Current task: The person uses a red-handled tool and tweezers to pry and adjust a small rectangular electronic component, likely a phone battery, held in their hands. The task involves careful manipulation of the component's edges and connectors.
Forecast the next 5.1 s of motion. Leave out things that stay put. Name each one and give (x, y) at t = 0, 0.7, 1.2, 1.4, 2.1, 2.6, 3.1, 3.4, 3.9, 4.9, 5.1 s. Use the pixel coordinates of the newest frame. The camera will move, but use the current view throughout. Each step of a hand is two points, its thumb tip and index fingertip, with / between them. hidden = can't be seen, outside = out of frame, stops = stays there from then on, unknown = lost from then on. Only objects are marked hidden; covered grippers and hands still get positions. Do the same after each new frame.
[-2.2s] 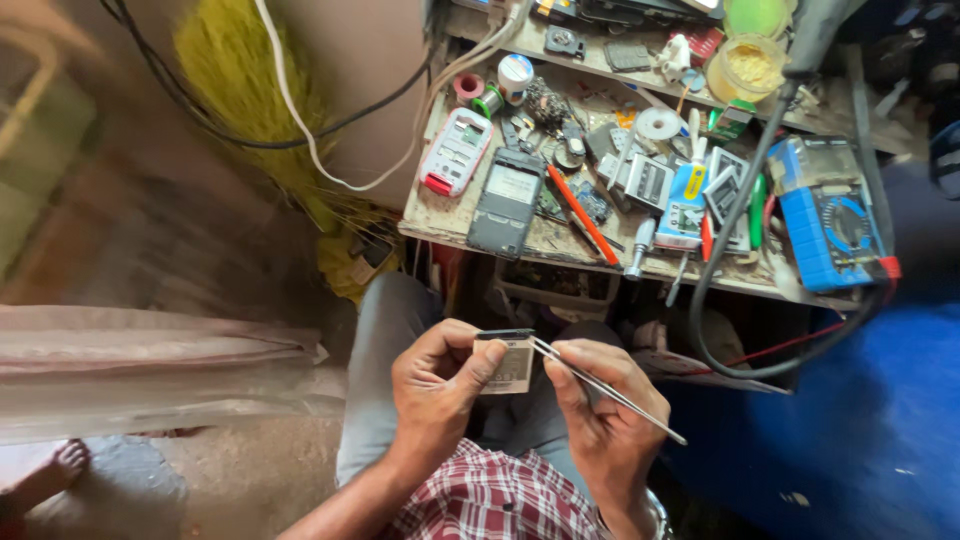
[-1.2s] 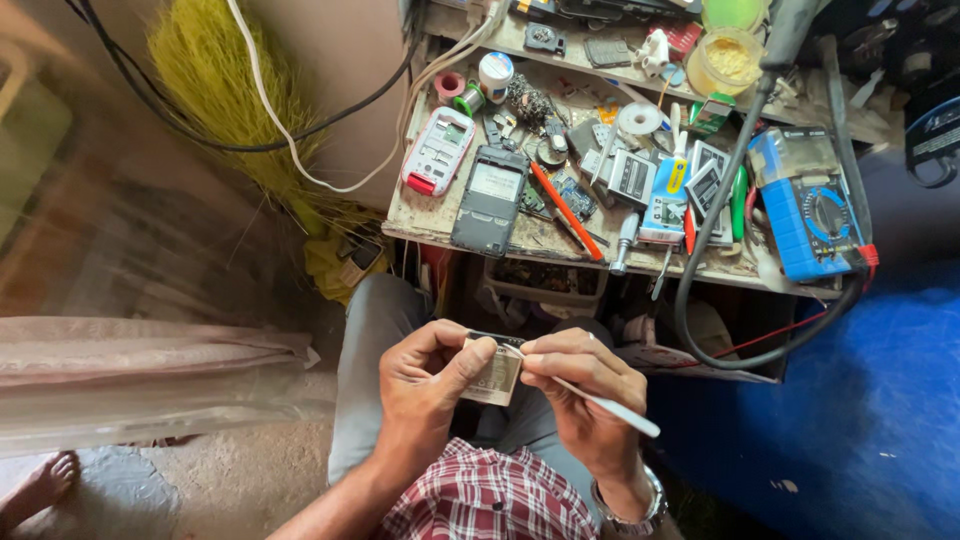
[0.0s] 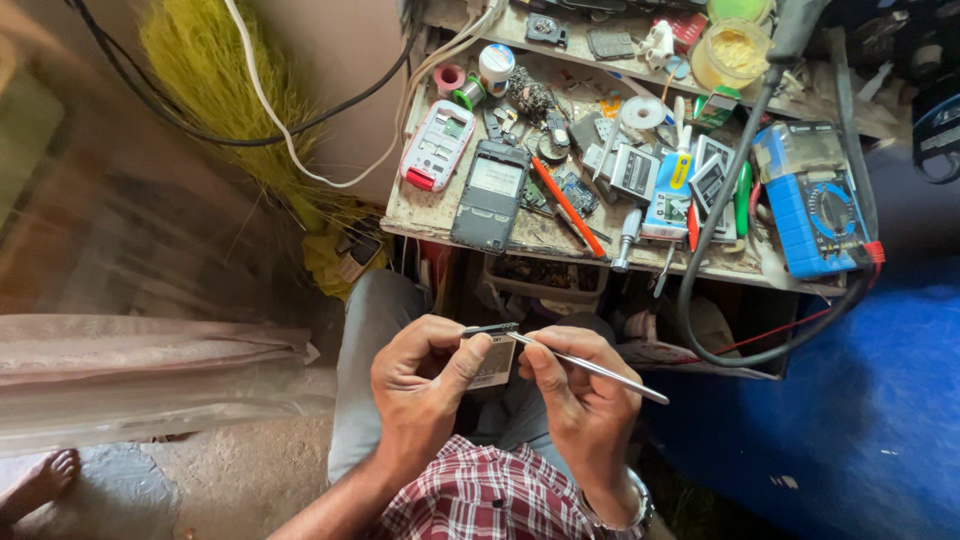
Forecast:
flat beige phone battery: (487, 359) (488, 358) (502, 366) (513, 380) (511, 377) (539, 342) (543, 343) (543, 345) (538, 347) stops
metal tweezers: (590, 366) (603, 337) (573, 339) (569, 354) (571, 351) (580, 331) (586, 323) (588, 322) (580, 327) (580, 328) (584, 320)
left hand: (481, 344)/(472, 353) (475, 337)/(473, 343) (490, 346)/(488, 347) (496, 352)/(501, 351) (492, 346)/(497, 346) (497, 348)/(508, 352) stops
right hand: (535, 355)/(540, 337) (596, 334)/(577, 338) (524, 358)/(518, 355) (524, 362)/(511, 357) (526, 361)/(512, 352) (538, 359)/(527, 348) (545, 356)/(533, 347) (545, 356)/(541, 353) (539, 358)/(531, 349) stops

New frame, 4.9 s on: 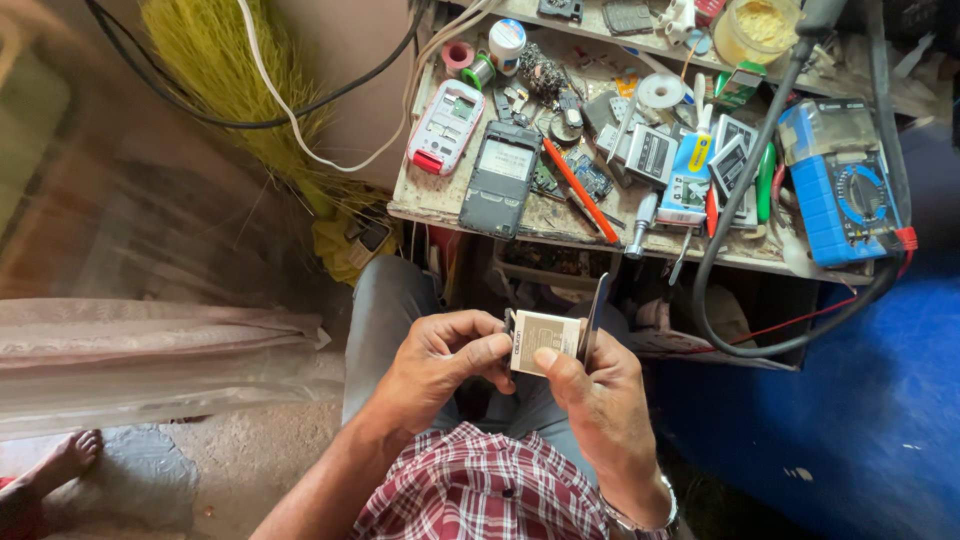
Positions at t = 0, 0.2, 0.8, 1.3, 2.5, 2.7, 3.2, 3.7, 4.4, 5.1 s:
flat beige phone battery: (545, 343) (547, 341) (545, 335) (544, 338) (489, 345) (483, 353) (486, 361) (489, 364) (490, 369) (489, 374)
metal tweezers: (593, 320) (598, 312) (592, 306) (598, 316) (579, 340) (575, 336) (554, 362) (539, 403) (550, 406) (556, 409)
left hand: (500, 340)/(512, 347) (501, 340)/(511, 345) (515, 339)/(512, 348) (506, 336)/(511, 341) (485, 315)/(501, 318) (491, 319)/(504, 323) (503, 327)/(511, 338) (509, 335)/(516, 346) (514, 341)/(519, 356) (513, 350)/(519, 362)
right hand: (550, 353)/(535, 342) (550, 350)/(538, 338) (557, 340)/(542, 330) (554, 346)/(539, 336) (537, 359)/(525, 352) (548, 328)/(541, 307) (526, 343)/(526, 323) (532, 349)/(534, 335) (536, 356)/(534, 339) (536, 364)/(534, 348)

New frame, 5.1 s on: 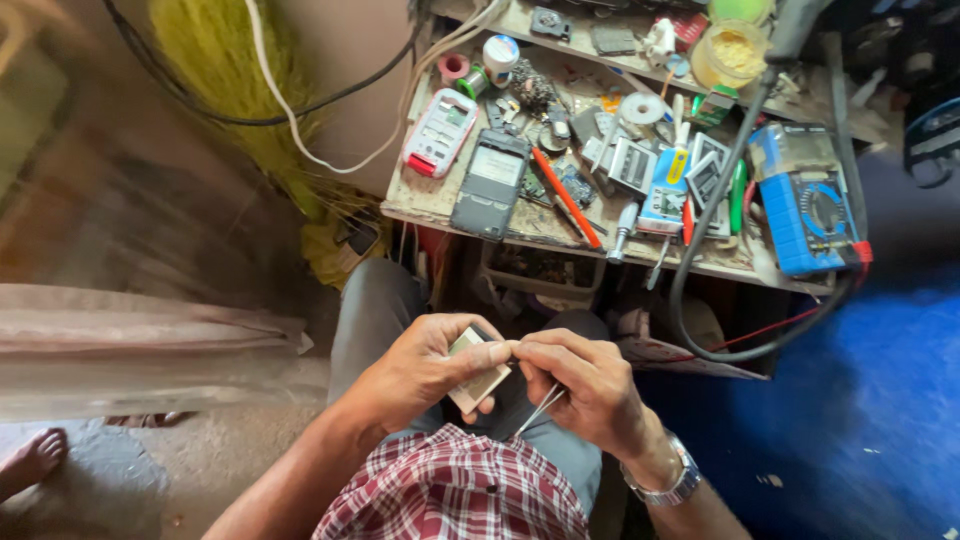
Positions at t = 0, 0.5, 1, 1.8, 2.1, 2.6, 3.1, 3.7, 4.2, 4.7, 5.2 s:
flat beige phone battery: (477, 370) (479, 370) (492, 369) (492, 361) (490, 363) (481, 392) (480, 408) (480, 417) (482, 425) (491, 371) (494, 372)
metal tweezers: (542, 405) (542, 408) (565, 401) (573, 349) (570, 350) (555, 336) (543, 355) (545, 374) (536, 383) (568, 339) (554, 326)
left hand: (501, 347)/(507, 360) (503, 348)/(508, 361) (522, 369)/(510, 369) (514, 381)/(516, 360) (516, 380)/(494, 372) (516, 408)/(491, 412) (510, 432)/(486, 433) (506, 445)/(481, 443) (505, 452)/(498, 447) (509, 358)/(501, 375) (492, 341)/(504, 365)
right hand: (523, 362)/(522, 346) (528, 363)/(524, 344) (538, 369)/(536, 351) (515, 358)/(514, 346) (518, 359)/(513, 347) (525, 384)/(518, 365) (523, 405)/(525, 386) (516, 422)/(526, 399) (512, 433)/(528, 404) (532, 371)/(526, 364) (538, 358)/(529, 369)

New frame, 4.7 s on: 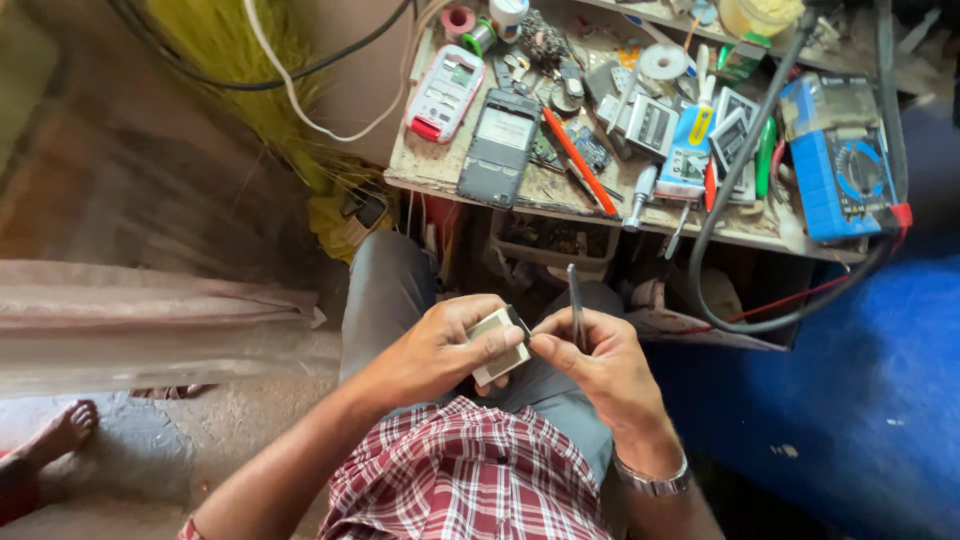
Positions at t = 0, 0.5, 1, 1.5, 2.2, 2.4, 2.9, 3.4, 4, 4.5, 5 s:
flat beige phone battery: (498, 347) (501, 348) (505, 350) (507, 351) (512, 359) (512, 359) (515, 366) (511, 361) (497, 348) stops
metal tweezers: (578, 312) (562, 299) (571, 295) (570, 294) (565, 297) (564, 297) (560, 298) (566, 300) (563, 324) stops
left hand: (516, 333)/(508, 350) (498, 316)/(512, 340) (494, 313)/(525, 340) (498, 316)/(528, 342) (504, 322)/(532, 354) (502, 323)/(532, 356) (510, 337)/(525, 369) (503, 331)/(516, 360) (496, 318)/(506, 325) (489, 308)/(511, 323) (487, 308)/(507, 316)
right hand: (540, 346)/(534, 339) (546, 332)/(538, 344) (552, 321)/(545, 340) (553, 320)/(548, 343) (554, 321)/(546, 343) (552, 321)/(545, 343) (552, 322)/(546, 347) (555, 323)/(543, 347) (527, 347)/(522, 342) (524, 347)/(519, 334) (524, 340)/(517, 334)

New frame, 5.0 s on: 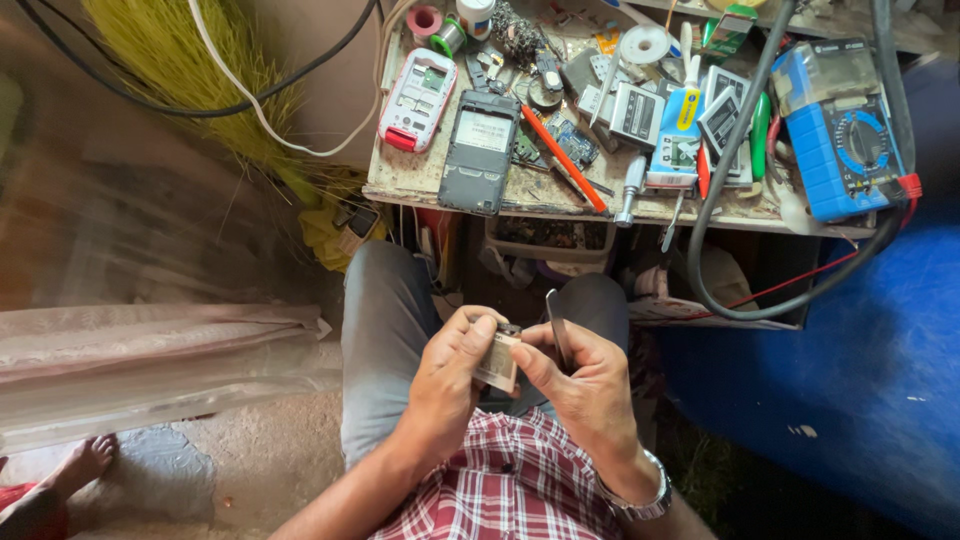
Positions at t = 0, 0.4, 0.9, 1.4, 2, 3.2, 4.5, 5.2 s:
flat beige phone battery: (497, 359) (502, 350) (502, 349) (501, 354) (492, 353) (481, 349) (480, 337) (497, 321)
metal tweezers: (559, 332) (572, 324) (572, 333) (568, 336) (561, 327) (591, 363) (614, 329) (570, 302)
left hand: (481, 319)/(503, 325) (485, 332)/(512, 332) (481, 333)/(512, 335) (490, 334)/(508, 337) (482, 313)/(505, 328) (485, 311)/(492, 327) (512, 336)/(483, 287) (516, 340)/(486, 270)
right hand: (520, 350)/(514, 343) (532, 346)/(530, 339) (526, 359)/(531, 342) (522, 361)/(526, 344) (517, 359)/(509, 336) (536, 353)/(544, 333) (583, 332)/(565, 318) (540, 331)/(533, 327)

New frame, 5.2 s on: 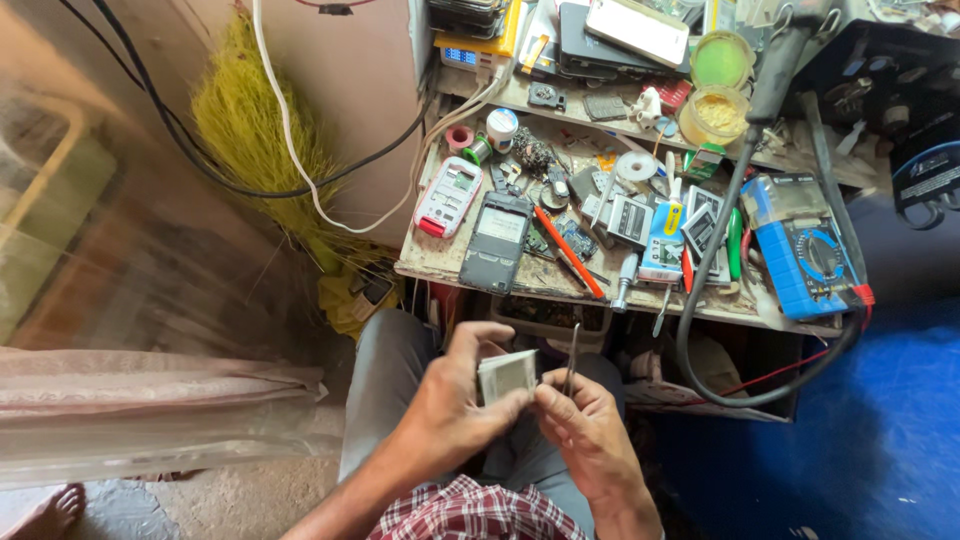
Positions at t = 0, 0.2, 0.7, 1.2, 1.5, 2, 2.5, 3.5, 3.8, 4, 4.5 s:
flat beige phone battery: (507, 378) (521, 356) (507, 349) (505, 347) (506, 349) (506, 354) (535, 370) (539, 378) (542, 379) (546, 373) (541, 360)
metal tweezers: (571, 368) (564, 367) (616, 381) (590, 430) (585, 439) (565, 478) (592, 375) (605, 410) (612, 404) (606, 393) (592, 378)
left hand: (524, 394)/(502, 331) (506, 361)/(483, 316) (495, 360)/(456, 297) (495, 361)/(449, 301) (497, 363)/(449, 302) (493, 364)/(450, 311) (517, 383)/(484, 307) (514, 375)/(495, 300) (516, 377)/(497, 302) (524, 377)/(501, 302) (520, 363)/(495, 289)
right hand: (544, 392)/(536, 389) (537, 397)/(527, 397) (610, 373)/(563, 379) (544, 420)/(551, 400) (536, 421)/(542, 406) (526, 440)/(524, 431) (570, 396)/(558, 376) (551, 413)/(549, 402) (555, 414)/(551, 400) (564, 406)/(553, 395) (563, 391)/(552, 385)

